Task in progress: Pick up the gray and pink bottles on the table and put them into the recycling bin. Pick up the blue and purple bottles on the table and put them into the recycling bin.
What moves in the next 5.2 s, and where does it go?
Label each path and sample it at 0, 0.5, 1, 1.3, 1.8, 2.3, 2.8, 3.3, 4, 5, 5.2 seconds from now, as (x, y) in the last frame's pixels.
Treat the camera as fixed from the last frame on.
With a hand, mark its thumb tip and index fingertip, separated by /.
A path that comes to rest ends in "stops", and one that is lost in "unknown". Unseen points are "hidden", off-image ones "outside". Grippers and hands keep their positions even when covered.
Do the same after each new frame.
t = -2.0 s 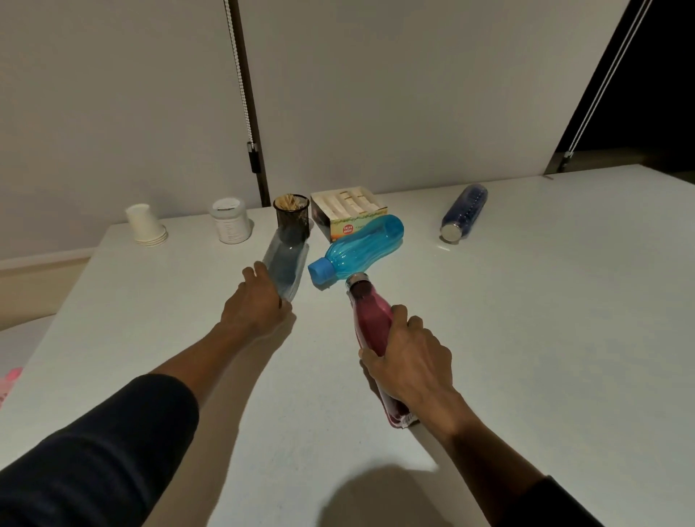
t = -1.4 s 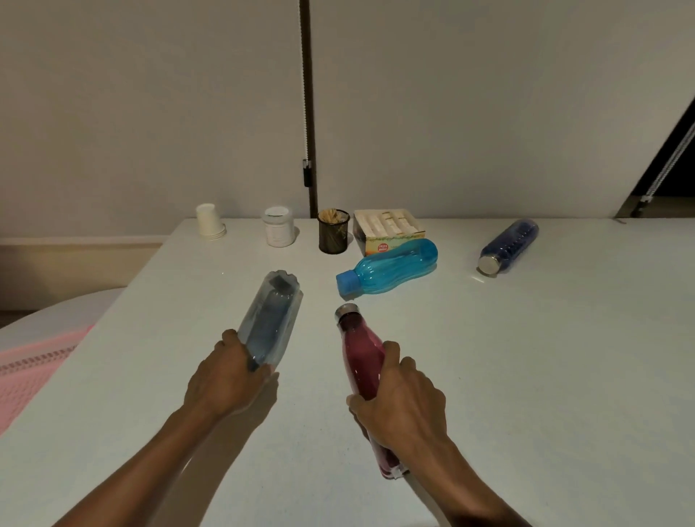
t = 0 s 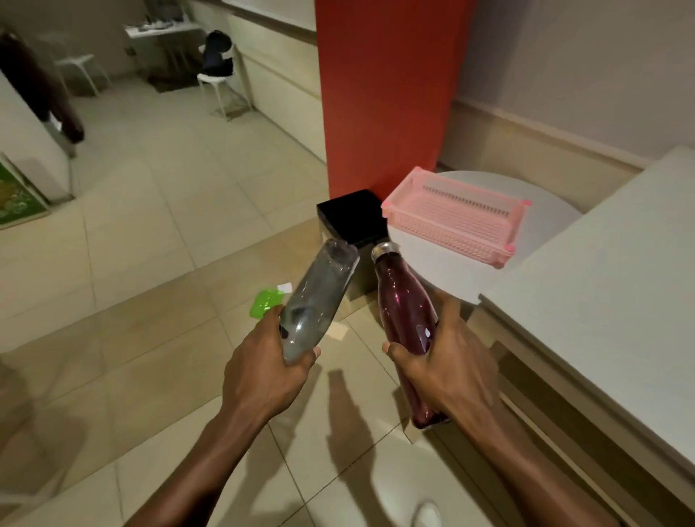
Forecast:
gray translucent bottle: (317, 302) (262, 295) (252, 248) (249, 221) (264, 201) (310, 200) (345, 199) (358, 206) hidden hidden hidden
pink bottle with steel cap: (409, 331) (339, 300) (307, 264) (296, 232) (299, 215) (338, 205) (353, 211) (364, 217) hidden hidden hidden
left hand: (314, 345)/(284, 309) (266, 326)/(241, 305) (253, 265)/(234, 251) (248, 234)/(234, 226) (260, 209)/(253, 206) (307, 208)/(296, 206) (342, 203)/(334, 202) (355, 209)/(343, 202) (326, 217)/(329, 202) (348, 285)/(374, 272) (357, 328)/(392, 313)
right hand: (377, 347)/(430, 297) (322, 309)/(351, 275) (292, 265)/(316, 244) (282, 236)/(306, 220) (287, 215)/(311, 209) (328, 199)/(345, 205) (351, 196)/(361, 213) (363, 206)/(376, 224) (331, 215)/(352, 217) (353, 286)/(387, 298) (362, 331)/(398, 352)

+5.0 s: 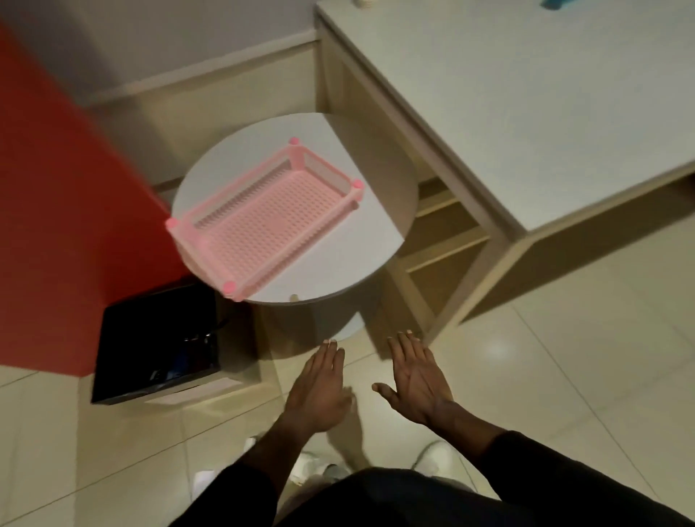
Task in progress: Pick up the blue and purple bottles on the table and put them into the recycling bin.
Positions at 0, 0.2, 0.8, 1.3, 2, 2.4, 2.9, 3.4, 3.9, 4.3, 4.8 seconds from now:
blue plastic bottle: (556, 3) (556, 3) (556, 3) (556, 3) (556, 3) (556, 3) (556, 3) (556, 3) outside (559, 1) (599, 2)
left hand: (362, 388)/(349, 342) (433, 390)/(419, 338) (554, 396)/(562, 348) (618, 359)/(635, 319) outside outside outside outside outside outside outside
right hand: (379, 380)/(399, 337) (452, 384)/(475, 346) (585, 385)/(626, 371) (671, 356)/outside outside outside outside outside outside outside outside

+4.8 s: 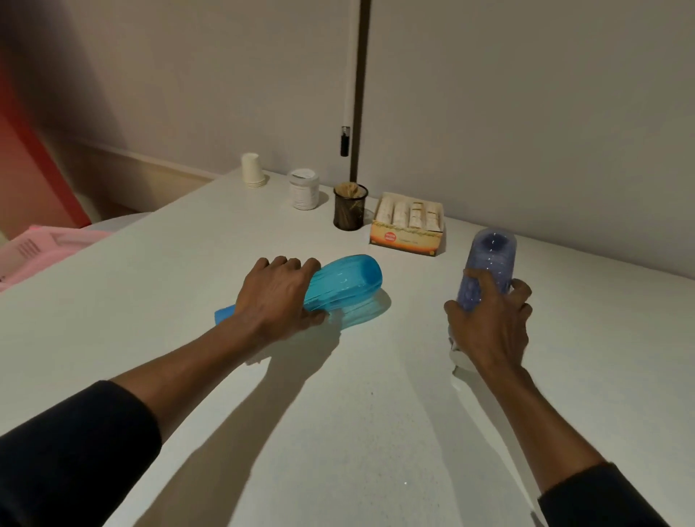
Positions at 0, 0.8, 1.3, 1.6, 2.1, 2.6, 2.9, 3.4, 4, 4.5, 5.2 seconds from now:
blue plastic bottle: (315, 290) outside outside outside outside outside outside outside outside outside (47, 304)
purple bottle with steel cap: (483, 293) outside outside outside outside outside outside outside outside outside outside
left hand: (322, 312)/(313, 269) outside outside outside outside outside outside outside outside outside outside
right hand: (448, 302)/(477, 275) outside outside outside outside outside outside outside outside outside outside/(15, 281)

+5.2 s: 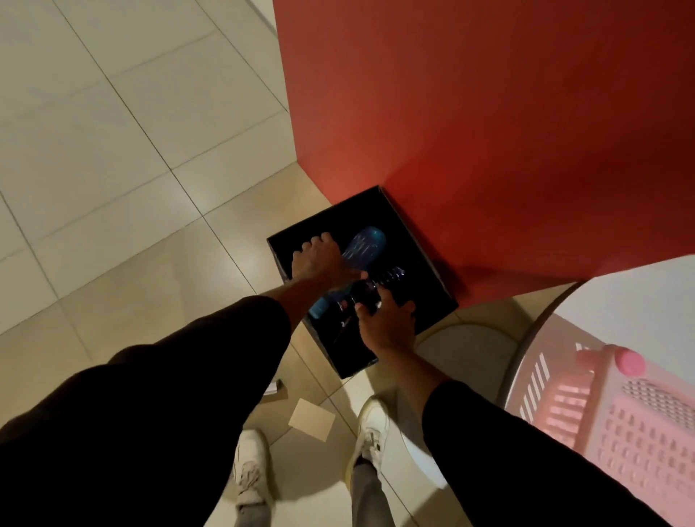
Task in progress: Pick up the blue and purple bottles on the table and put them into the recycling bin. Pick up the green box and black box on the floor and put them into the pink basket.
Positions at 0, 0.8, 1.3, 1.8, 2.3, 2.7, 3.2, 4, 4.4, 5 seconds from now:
blue plastic bottle: (350, 264) (332, 286) stops
purple bottle with steel cap: (378, 287) (332, 315) hidden hidden hidden hidden hidden hidden hidden hidden
green plastic box: (198, 376) (198, 376) (198, 376) (198, 376) (198, 376) (198, 376) (198, 376) (202, 372) (201, 374) (129, 412)
small black carton: (271, 389) (271, 389) (271, 389) (271, 389) (271, 389) (271, 389) (271, 389) (264, 394) (263, 396) (211, 434)
left hand: (361, 280)/(325, 253) (232, 446)/(212, 403) outside/(82, 492) outside outside outside (111, 464)/(106, 417) (216, 402)/(174, 381) (217, 407)/(177, 380) (135, 468)/(91, 426)
right hand: (358, 309)/(381, 293) (262, 447)/(297, 386) outside/(187, 475) outside/(142, 503) outside outside (158, 479)/(192, 436) (251, 411)/(248, 391) (257, 403)/(255, 398) (201, 456)/(201, 438)

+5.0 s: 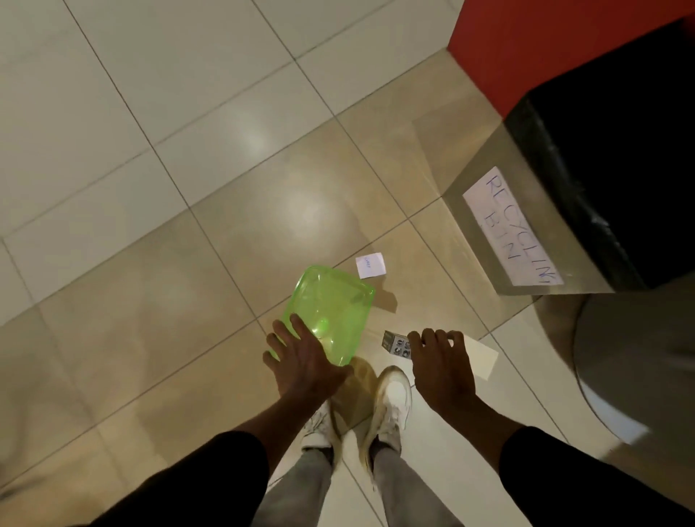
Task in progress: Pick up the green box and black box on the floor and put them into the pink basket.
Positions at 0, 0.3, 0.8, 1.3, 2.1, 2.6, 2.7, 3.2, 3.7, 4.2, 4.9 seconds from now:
green plastic box: (328, 313) (328, 327) (431, 386) outside hidden hidden hidden outside outside outside outside
small black carton: (410, 347) (427, 381) (612, 501) outside hidden hidden hidden outside outside outside outside
left hand: (355, 372)/(295, 323) (370, 418)/(291, 350) outside/(363, 406) outside unknown
right hand: (428, 366)/(423, 347) (456, 434)/(455, 399) outside unknown

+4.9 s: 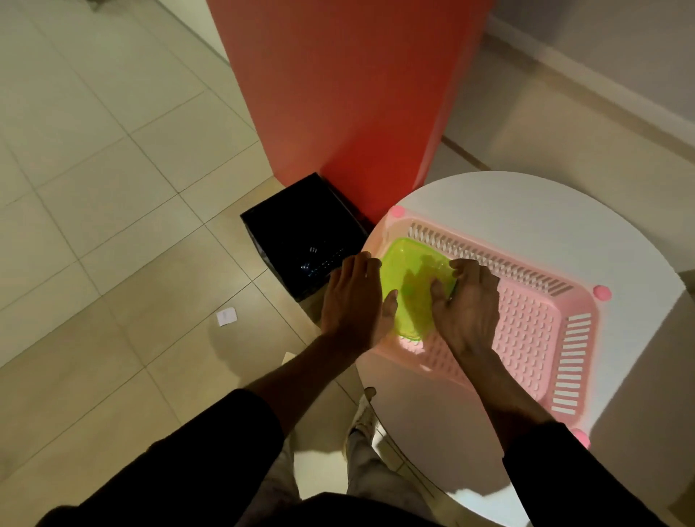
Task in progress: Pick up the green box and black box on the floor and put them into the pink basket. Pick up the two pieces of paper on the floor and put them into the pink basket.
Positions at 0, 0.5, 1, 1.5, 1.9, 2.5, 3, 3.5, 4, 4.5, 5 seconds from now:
small white paper note: (226, 316) (226, 316) (226, 316) (226, 316) (226, 316) (226, 316) (230, 317) (234, 321) (220, 328) (188, 322) (181, 342)
tan paper piece: (296, 365) (296, 365) (296, 365) (296, 365) (296, 365) (296, 365) (294, 369) (290, 365) (256, 351) (226, 359) (222, 398)
left hand: (393, 295)/(373, 270) (217, 343)/(199, 324) (126, 397)/(113, 354) (139, 361)/(125, 317) (152, 353)/(156, 311) (211, 334)/(214, 313) (223, 327)/(220, 311) (228, 323)/(226, 320) (208, 330)/(210, 330) (177, 322)/(173, 326) (176, 340)/(157, 340)
right hand: (439, 283)/(455, 269) (232, 348)/(255, 327) (162, 403)/(199, 353) (195, 366)/(230, 325) (201, 353)/(237, 325) (249, 364)/(265, 348) (292, 378)/(293, 360) (289, 374)/(294, 359) (254, 356)/(258, 352) (228, 357)/(241, 353) (227, 384)/(248, 383)

